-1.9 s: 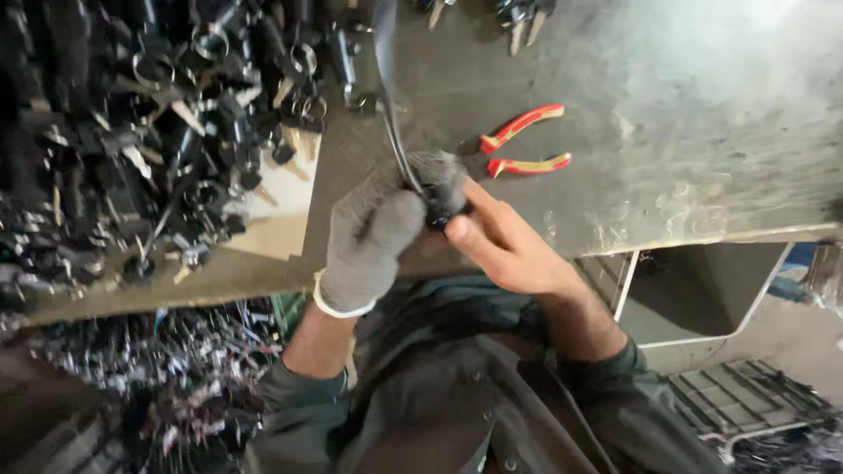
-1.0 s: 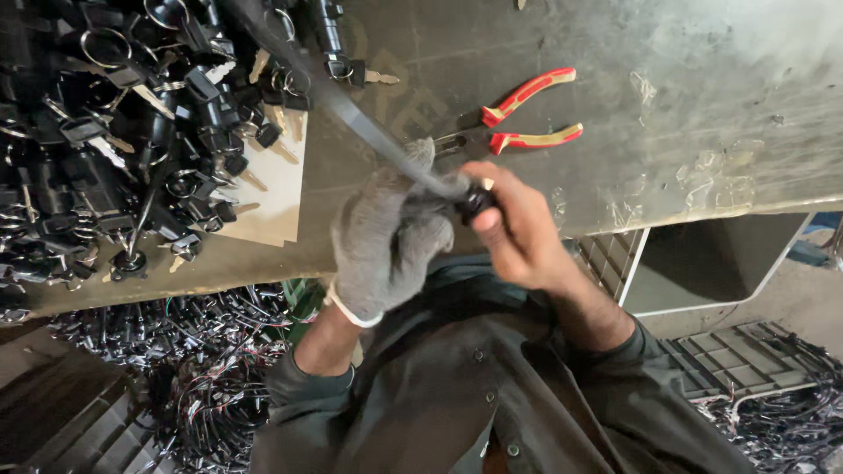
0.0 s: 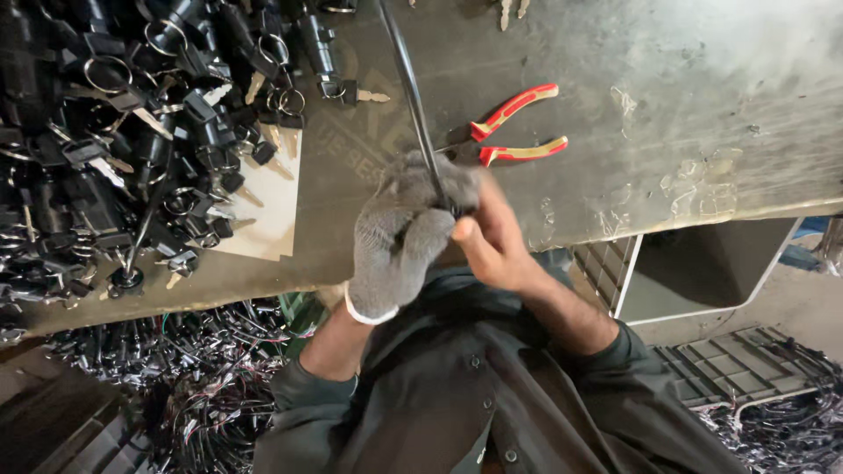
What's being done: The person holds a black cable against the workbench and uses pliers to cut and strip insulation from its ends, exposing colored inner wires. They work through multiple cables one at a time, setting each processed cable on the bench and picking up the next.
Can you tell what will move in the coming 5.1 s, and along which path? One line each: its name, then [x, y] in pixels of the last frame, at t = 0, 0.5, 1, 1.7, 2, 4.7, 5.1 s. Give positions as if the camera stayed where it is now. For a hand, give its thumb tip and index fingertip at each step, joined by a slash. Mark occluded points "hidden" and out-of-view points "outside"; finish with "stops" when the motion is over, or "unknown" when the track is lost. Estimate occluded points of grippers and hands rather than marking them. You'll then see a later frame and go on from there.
red and yellow pliers: [499, 137] [500, 146] [482, 207] [483, 217] [483, 214] [504, 139] [504, 139]
black cable with key switch: [415, 105] [413, 107] [557, 150] [485, 126] [494, 120] hidden hidden
black cable with key switch: hidden hidden hidden hidden hidden [430, 39] [471, 42]
left hand: [448, 222]/[457, 204] [410, 202]/[424, 179] [425, 250]/[432, 195] [463, 251]/[418, 184] [434, 226]/[419, 189] [429, 144]/[352, 67] [422, 110]/[381, 53]
right hand: [453, 233]/[447, 186] [482, 178]/[510, 115] [443, 204]/[472, 179] [455, 212]/[483, 196] [479, 218]/[487, 200] [519, 21]/[493, 19] [508, 54]/[502, 30]

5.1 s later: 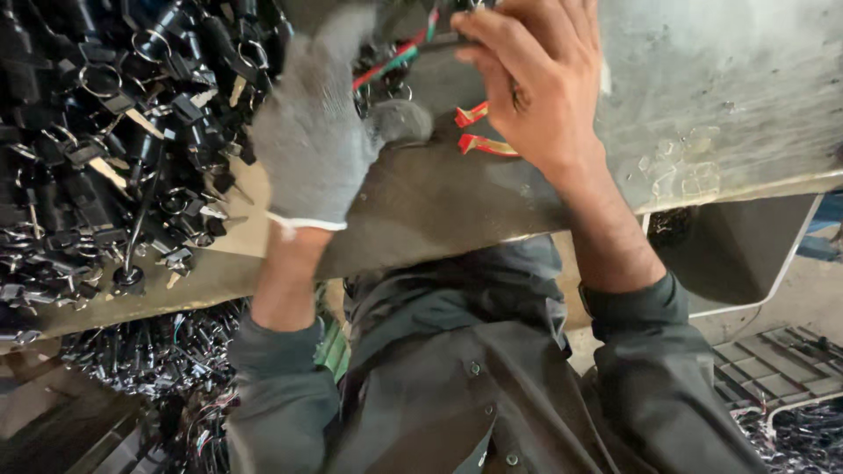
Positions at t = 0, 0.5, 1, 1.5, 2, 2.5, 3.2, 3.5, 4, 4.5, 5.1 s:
black cable with key switch: [441, 39] [491, 165] [420, 250] [530, 294] [493, 188] [314, 226] [292, 234] [293, 210] [290, 165] [355, 126] [306, 216]
left hand: [403, 108]/[360, 56] [418, 221]/[429, 203] [386, 253]/[414, 218] [539, 319]/[536, 290] [422, 243]/[447, 254] [428, 217]/[416, 190] [434, 237]/[412, 183] [429, 230]/[408, 175] [412, 217]/[396, 180] [430, 221]/[421, 180] [432, 282]/[438, 248]
right hand: [479, 49]/[468, 24] [467, 182]/[444, 180] [413, 277]/[412, 249] [625, 288]/[546, 306] [645, 113]/[624, 97] [455, 203]/[464, 161] [444, 229]/[445, 192] [447, 233]/[448, 197] [437, 226]/[441, 188] [448, 215]/[431, 211] [442, 274]/[439, 286]

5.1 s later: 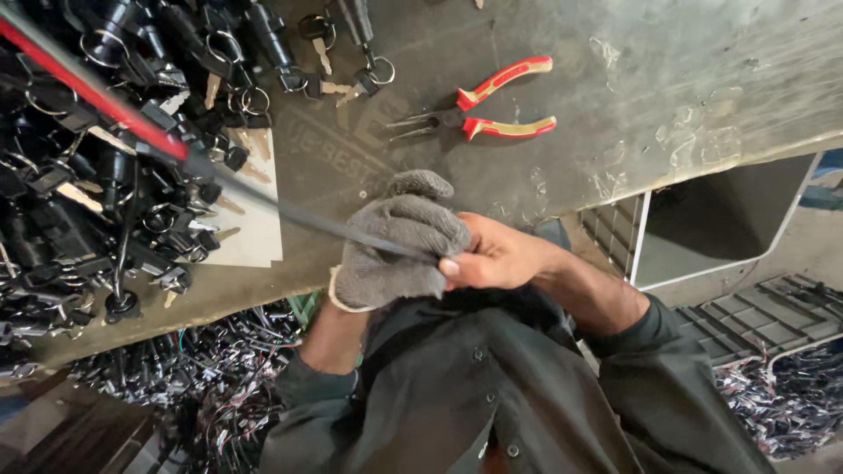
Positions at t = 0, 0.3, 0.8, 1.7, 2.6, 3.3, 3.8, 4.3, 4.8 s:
red and yellow pliers: [482, 111] [482, 111] [488, 123] [468, 201] [480, 214] [474, 222] [454, 161] [480, 111] [480, 111]
black cable with key switch: [303, 217] [391, 109] [431, 85] [570, 142] [540, 107] [601, 195] [481, 77] hidden hidden
left hand: [443, 275]/[446, 241] [450, 222]/[447, 195] [394, 203]/[405, 171] [407, 244]/[419, 172] [435, 225]/[396, 199] [457, 285]/[460, 202] [388, 211]/[331, 163] [341, 149]/[241, 53] [467, 287]/[471, 247]
right hand: [451, 264]/[447, 275] [466, 198]/[454, 184] [469, 155]/[499, 90] [431, 206]/[471, 178] [464, 205]/[483, 187] [418, 225]/[462, 197] [447, 180]/[463, 129] unknown

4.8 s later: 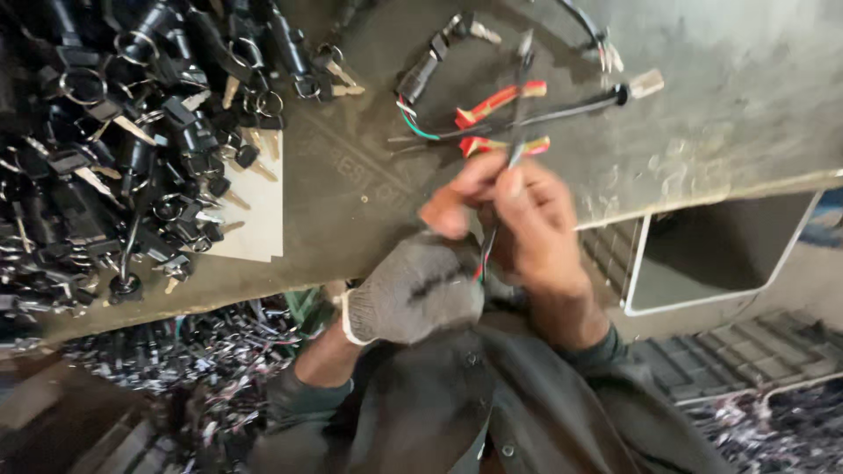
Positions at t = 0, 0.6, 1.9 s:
black cable with key switch: [501, 198] [425, 239] [329, 203]
left hand: [459, 296]/[466, 258] [342, 264]/[384, 228] [432, 219]/[418, 193]
right hand: [519, 199]/[472, 185] [420, 266]/[423, 248] [459, 217]/[460, 177]

